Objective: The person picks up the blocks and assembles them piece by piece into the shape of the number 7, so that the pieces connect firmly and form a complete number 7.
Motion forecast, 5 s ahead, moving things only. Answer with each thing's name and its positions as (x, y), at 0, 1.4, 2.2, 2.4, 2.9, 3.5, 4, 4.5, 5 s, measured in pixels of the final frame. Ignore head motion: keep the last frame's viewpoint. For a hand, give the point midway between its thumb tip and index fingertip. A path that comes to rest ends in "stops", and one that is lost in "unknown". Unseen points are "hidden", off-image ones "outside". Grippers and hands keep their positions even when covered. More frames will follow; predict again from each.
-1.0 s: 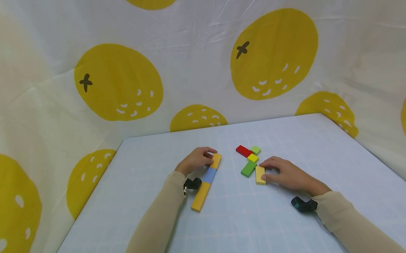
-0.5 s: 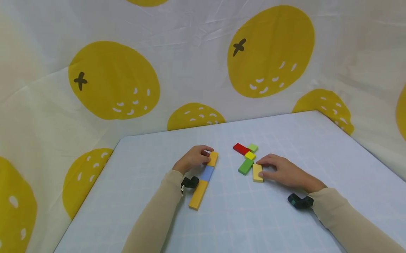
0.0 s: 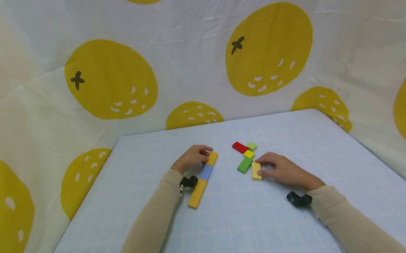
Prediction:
left hand: (210, 156) (212, 156) (211, 157) (211, 156) (209, 154) (205, 155) (201, 157) (196, 158) (197, 160)

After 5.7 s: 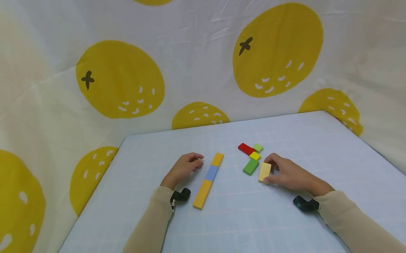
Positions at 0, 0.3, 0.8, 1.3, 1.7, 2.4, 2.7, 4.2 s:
pale yellow rectangular block: (265, 172) (264, 172) (264, 172) (260, 166) (247, 158) (238, 148) (238, 145) (225, 143)
right hand: (264, 173) (264, 173) (262, 172) (260, 162) (247, 154) (238, 145) (239, 141) (226, 141)

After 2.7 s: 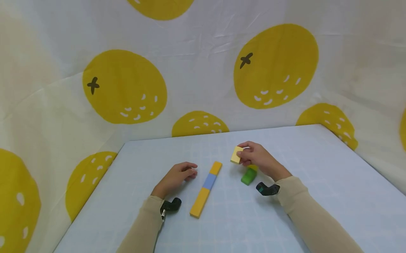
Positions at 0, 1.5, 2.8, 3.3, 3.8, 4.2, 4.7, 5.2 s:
pale yellow rectangular block: (237, 155) (224, 152) (223, 155) stops
right hand: (237, 151) (225, 150) (224, 151) stops

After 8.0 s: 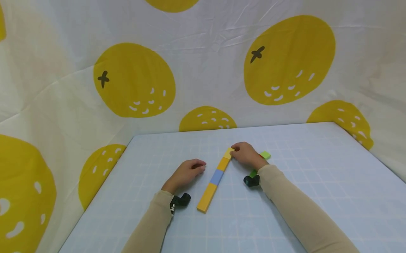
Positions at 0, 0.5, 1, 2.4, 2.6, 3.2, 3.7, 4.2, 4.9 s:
left hand: (205, 167) (205, 168) (205, 168) (205, 168) (205, 168) (204, 167) (205, 168) (205, 166) (213, 163)
right hand: (231, 151) (232, 151) (236, 145) (272, 151) (271, 152) (268, 156) stops

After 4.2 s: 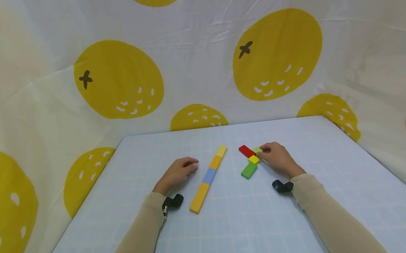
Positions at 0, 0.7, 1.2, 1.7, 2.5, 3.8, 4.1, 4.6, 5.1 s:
green rectangular block: (249, 170) (249, 170) (249, 170) (249, 170) (250, 169) (250, 166) (242, 162) (235, 159) (225, 156)
left hand: (197, 166) (204, 162) (223, 161) (236, 164) (250, 172) (248, 171) (242, 165) (235, 163) (225, 158)

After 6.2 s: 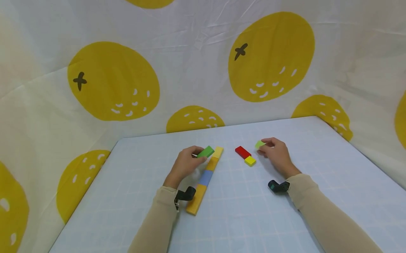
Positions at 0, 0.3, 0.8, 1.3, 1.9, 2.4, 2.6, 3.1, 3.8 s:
green rectangular block: (206, 153) (202, 152) (198, 154) (197, 156) stops
small light green block: (260, 144) (259, 144) (256, 144) (252, 144) (247, 146) (242, 146) (240, 146) (235, 143) (232, 140)
left hand: (205, 155) (202, 153) (197, 155) (196, 158) stops
right hand: (261, 144) (261, 143) (258, 142) (251, 145) (247, 146) (242, 146) (240, 146) (235, 143) (231, 140)

